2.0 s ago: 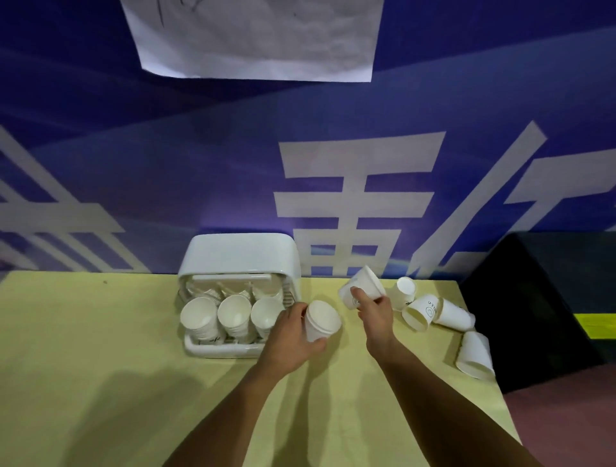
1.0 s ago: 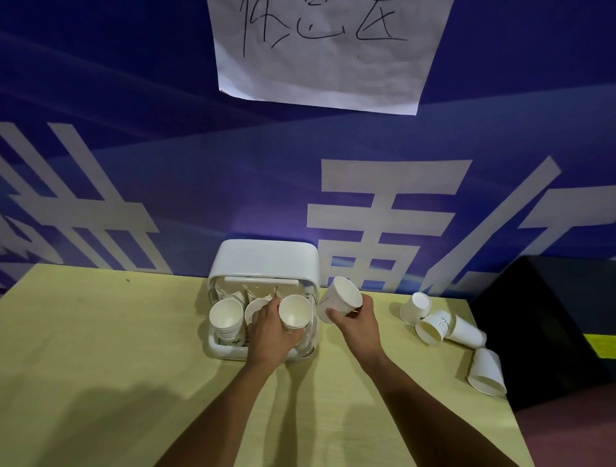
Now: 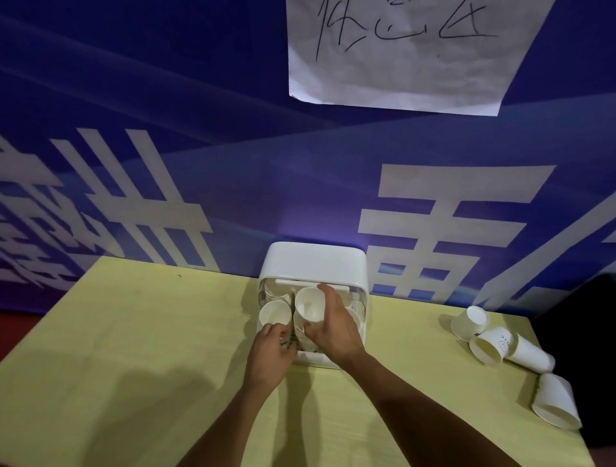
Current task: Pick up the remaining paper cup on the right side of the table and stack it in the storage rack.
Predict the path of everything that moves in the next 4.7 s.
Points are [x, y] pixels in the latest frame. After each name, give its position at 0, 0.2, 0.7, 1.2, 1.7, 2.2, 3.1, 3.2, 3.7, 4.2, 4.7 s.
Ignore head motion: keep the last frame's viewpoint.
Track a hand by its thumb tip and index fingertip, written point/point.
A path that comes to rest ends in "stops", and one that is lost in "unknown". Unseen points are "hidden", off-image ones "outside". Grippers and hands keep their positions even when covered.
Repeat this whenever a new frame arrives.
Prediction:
white paper cup with percent logo: [469, 323] [469, 323] [469, 323] [469, 323] [469, 323] [470, 321] [444, 310] [437, 305] [402, 281] [311, 284] [270, 298]
white paper cup: [490, 346] [490, 346] [490, 346] [490, 346] [490, 346] [491, 341] [457, 340] [453, 336] [433, 303] [351, 287] [317, 295]
left hand: [292, 345]/[290, 335] [285, 348]/[284, 339] [306, 351]/[304, 345] [401, 375]/[399, 371] [461, 359]/[453, 344] [481, 339]/[471, 321] [449, 319]/[449, 294] [442, 315]/[441, 290] [408, 300]/[394, 277] [321, 308]/[298, 276] [276, 323]/[259, 297]
right hand: [297, 323]/[316, 287] [298, 327]/[317, 294] [320, 328]/[334, 304] [428, 349]/[443, 333] [494, 369]/[508, 352] [501, 362]/[501, 341] [468, 359]/[467, 331] [460, 355]/[464, 326] [422, 318]/[448, 298] [338, 304]/[361, 274] [303, 311]/[327, 280]

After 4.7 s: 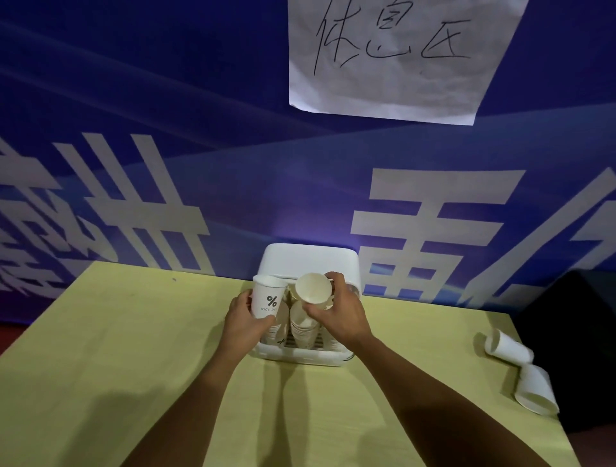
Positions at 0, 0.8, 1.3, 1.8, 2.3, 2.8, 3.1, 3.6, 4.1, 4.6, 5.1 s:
white paper cup with percent logo: [268, 297] [275, 307] [275, 315] [276, 317] [278, 312] [268, 314] stops
white paper cup: [314, 291] [305, 310] [304, 315] stops
white paper cup: [508, 349] [508, 349] [508, 349] [508, 349] [508, 349] [508, 349] [508, 349] [508, 349] [506, 350] [496, 354] [465, 333]
white paper cup: [536, 389] [536, 389] [536, 389] [536, 389] [536, 389] [536, 389] [536, 389] [536, 389] [533, 379] [518, 382] [502, 356]
left hand: [274, 319]/[258, 295] [281, 324]/[267, 302] [280, 322]/[266, 299] [281, 324]/[267, 300] [290, 315]/[280, 296] [344, 332]/[338, 316] [414, 346]/[405, 329] [515, 369]/[501, 348] [524, 362]/[515, 337] [503, 359]/[503, 337] [482, 343]/[467, 312]
right hand: [301, 306]/[323, 277] [291, 322]/[314, 292] [299, 319]/[314, 299] [299, 321]/[312, 303] [310, 323]/[322, 304] [368, 331]/[383, 314] [441, 347]/[458, 332] [534, 379]/[551, 370] [534, 378]/[556, 375] [523, 385]/[543, 388] [504, 355]/[528, 352]

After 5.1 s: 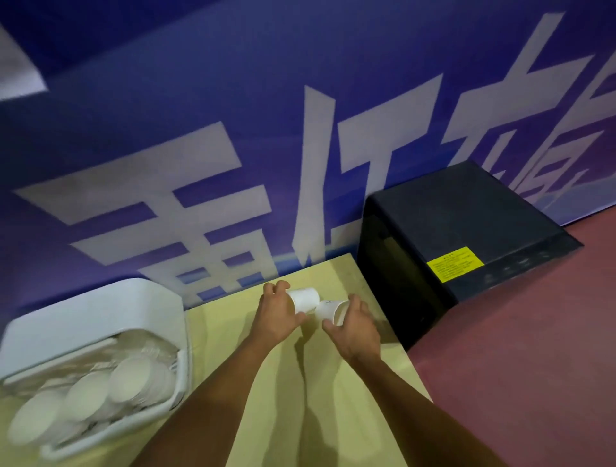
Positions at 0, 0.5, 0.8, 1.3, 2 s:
white paper cup: [303, 300] [196, 337] [99, 376] [70, 394] [92, 395]
white paper cup: [332, 312] [232, 319] [153, 341] [99, 380] [113, 386]
left hand: [305, 314]/[287, 285] [196, 351]/[176, 320] [93, 394]/[62, 362] [64, 411]/[24, 388] [81, 410]/[62, 385]
right hand: [324, 318]/[349, 299] [221, 329]/[244, 294] [128, 367]/[157, 314] [81, 404]/[95, 350] [103, 400]/[115, 357]

